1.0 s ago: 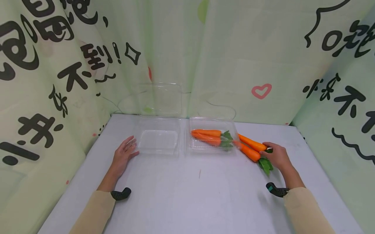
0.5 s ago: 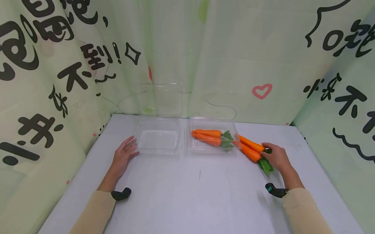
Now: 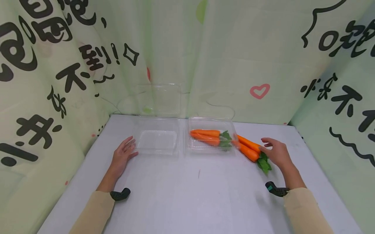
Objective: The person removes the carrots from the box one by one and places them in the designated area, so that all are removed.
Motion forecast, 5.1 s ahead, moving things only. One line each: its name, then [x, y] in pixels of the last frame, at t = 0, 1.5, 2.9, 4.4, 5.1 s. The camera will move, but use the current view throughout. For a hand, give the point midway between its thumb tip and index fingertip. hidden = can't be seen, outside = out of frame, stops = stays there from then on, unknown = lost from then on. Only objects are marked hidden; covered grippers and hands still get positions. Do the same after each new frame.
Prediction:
left hand: [140, 141] [139, 138] [135, 127] [169, 127] [186, 130]
right hand: [263, 143] [250, 142] [242, 141] [237, 138] [238, 138]

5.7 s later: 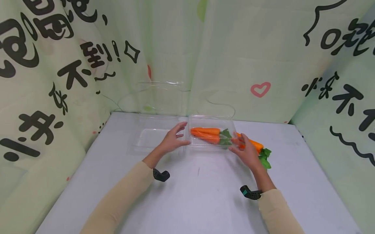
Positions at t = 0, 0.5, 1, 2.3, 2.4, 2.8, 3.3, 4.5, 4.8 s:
clear plastic clamshell box: [156, 135] [156, 135] [156, 135] [156, 135] [156, 135] [156, 135] [156, 135] [157, 136] [156, 143]
left hand: [195, 132] [197, 133] [198, 134] [201, 136] [201, 136] [201, 138] [198, 138] [198, 129] [199, 127]

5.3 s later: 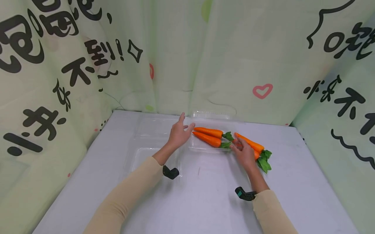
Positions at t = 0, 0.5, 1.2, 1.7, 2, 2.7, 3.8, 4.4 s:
left hand: [195, 118] [194, 120] [187, 122] [189, 129] [192, 135] [194, 138] [181, 134] [185, 137]
right hand: [238, 140] [238, 140] [238, 145] [239, 142] [231, 138] [221, 143] [219, 144] [218, 147]

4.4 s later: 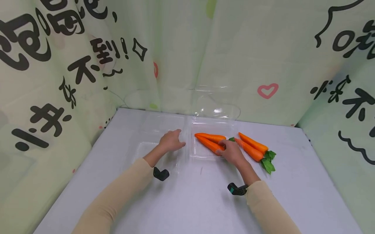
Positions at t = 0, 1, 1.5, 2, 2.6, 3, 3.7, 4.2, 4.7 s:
thick orange carrot: [211, 145] [212, 147] [222, 136] [236, 133] [243, 137] [246, 142] [251, 150] [253, 153] [254, 156]
left hand: [188, 137] [198, 140] stops
right hand: [221, 146] [223, 148] [233, 142] [246, 137] [253, 141] [256, 145] [262, 153] [264, 158] [264, 161]

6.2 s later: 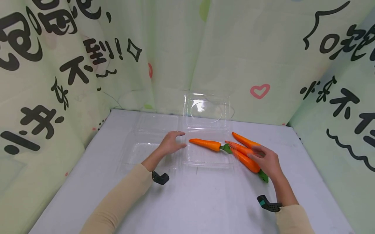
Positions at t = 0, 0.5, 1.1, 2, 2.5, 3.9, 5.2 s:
right hand: [253, 149] [245, 145] [239, 145] [231, 142] [227, 142] [218, 143] [221, 141]

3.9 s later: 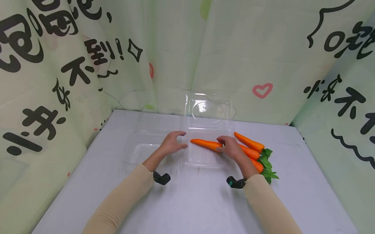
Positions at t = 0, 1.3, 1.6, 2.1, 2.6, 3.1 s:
slim orange carrot: [208, 144] [210, 139] [215, 137] [226, 135] [239, 137] [247, 141]
right hand: [220, 143] [223, 141] [228, 140] [239, 139] [252, 142] [259, 145]

